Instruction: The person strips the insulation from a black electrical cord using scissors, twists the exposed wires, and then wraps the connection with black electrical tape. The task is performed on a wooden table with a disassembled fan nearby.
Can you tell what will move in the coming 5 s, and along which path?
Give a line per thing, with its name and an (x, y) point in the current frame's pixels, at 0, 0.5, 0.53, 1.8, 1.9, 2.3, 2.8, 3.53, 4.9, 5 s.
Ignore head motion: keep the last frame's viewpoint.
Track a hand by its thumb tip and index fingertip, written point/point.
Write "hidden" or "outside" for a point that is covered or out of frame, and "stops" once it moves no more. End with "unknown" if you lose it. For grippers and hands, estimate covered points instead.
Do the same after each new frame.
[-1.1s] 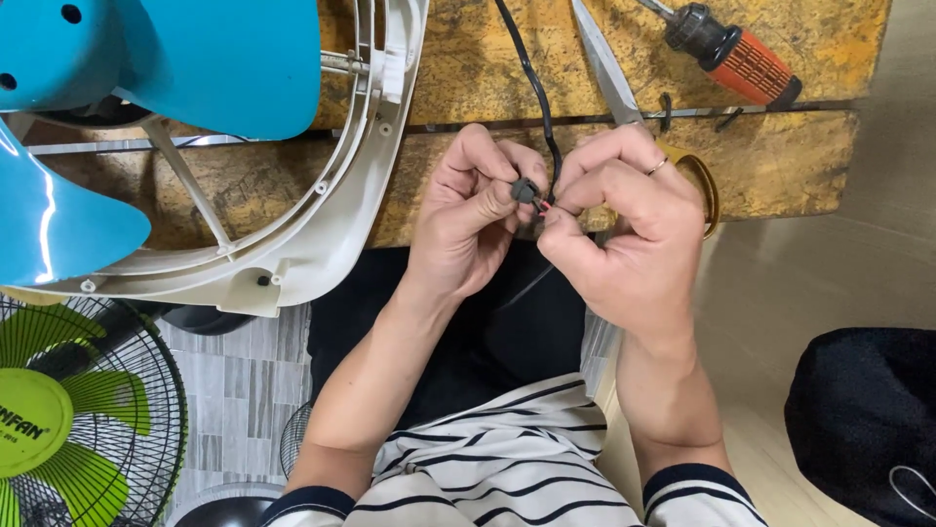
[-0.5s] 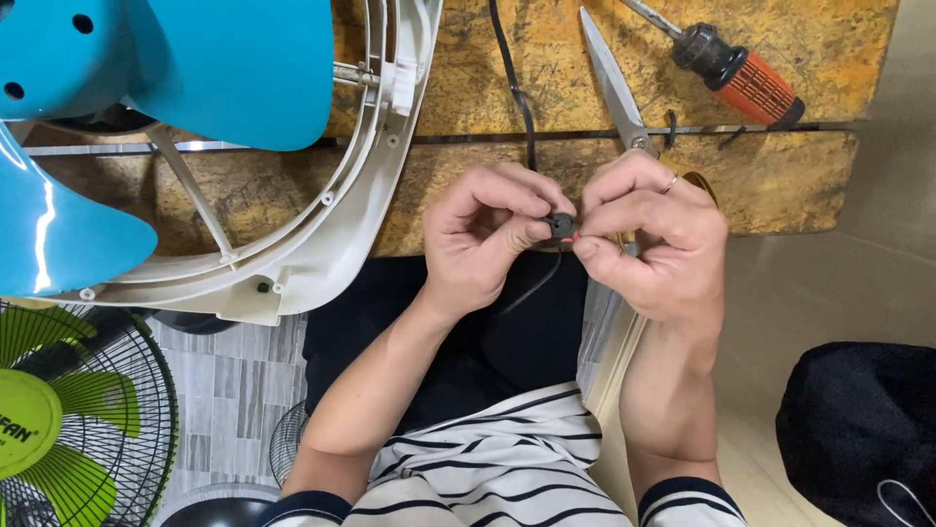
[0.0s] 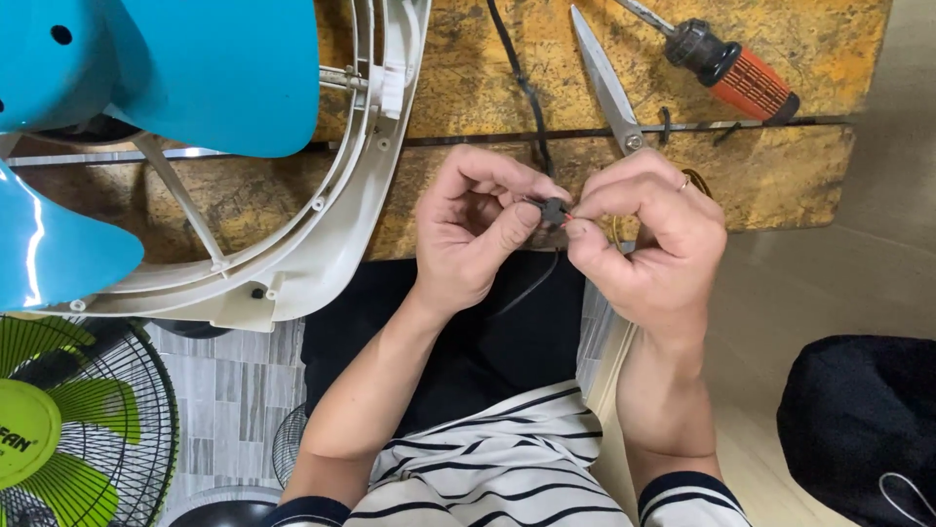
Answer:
small dark gray cord grommet: (551, 212) (535, 200) (533, 201) (551, 205) (563, 208) (575, 228) (574, 235) (581, 244) (559, 247) (560, 245)
black electrical cord: (544, 151) (581, 157) (584, 157) (605, 154) (601, 152) (610, 156) (590, 157) (587, 163) (527, 165) (528, 164)
left hand: (540, 218)/(521, 185) (520, 199)/(522, 191) (519, 198)/(520, 190) (536, 208)/(539, 192) (548, 213)/(549, 194) (567, 245)/(573, 219) (569, 253)/(558, 230) (572, 258)/(571, 237) (543, 241)/(538, 256) (544, 240)/(537, 254)
right hand: (564, 227)/(581, 217) (553, 224)/(560, 219) (549, 223)/(556, 221) (571, 213)/(579, 215) (578, 217)/(589, 211) (576, 242)/(597, 229) (581, 241)/(594, 237) (591, 249)/(602, 246) (569, 241)/(564, 238) (568, 242)/(561, 234)

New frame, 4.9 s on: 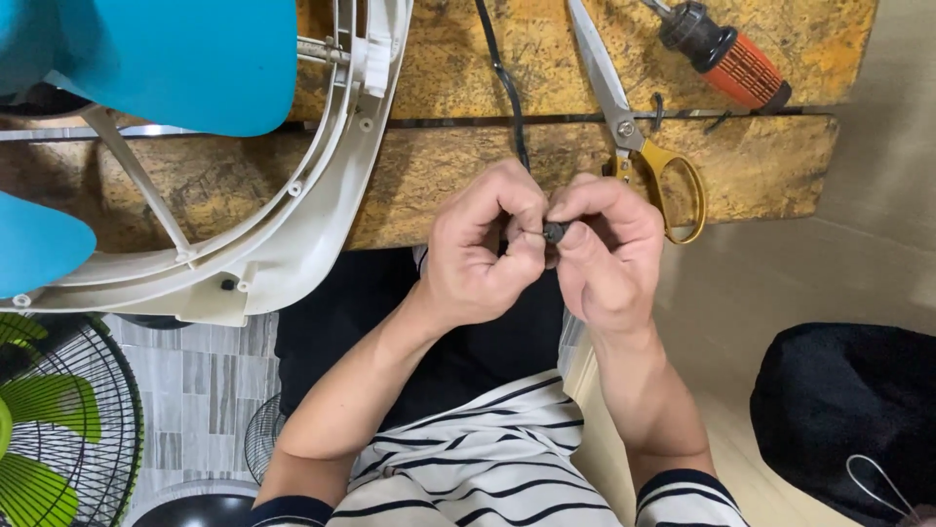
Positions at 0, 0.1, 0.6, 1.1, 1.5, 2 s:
small dark gray cord grommet: (553, 231) (555, 228) (560, 218) (551, 229) (547, 237) (573, 235)
black electrical cord: (521, 143) (522, 142) (534, 153) (533, 158) (542, 158) (522, 166)
left hand: (538, 225)/(533, 239) (540, 223)/(533, 237) (535, 228)/(535, 219) (523, 239)/(520, 227) (535, 239)/(525, 234) (516, 243)/(507, 239)
right hand: (564, 224)/(558, 222) (564, 225)/(555, 217) (560, 226)/(565, 208) (542, 235)/(551, 214) (541, 249)/(553, 226) (567, 238)/(565, 222)

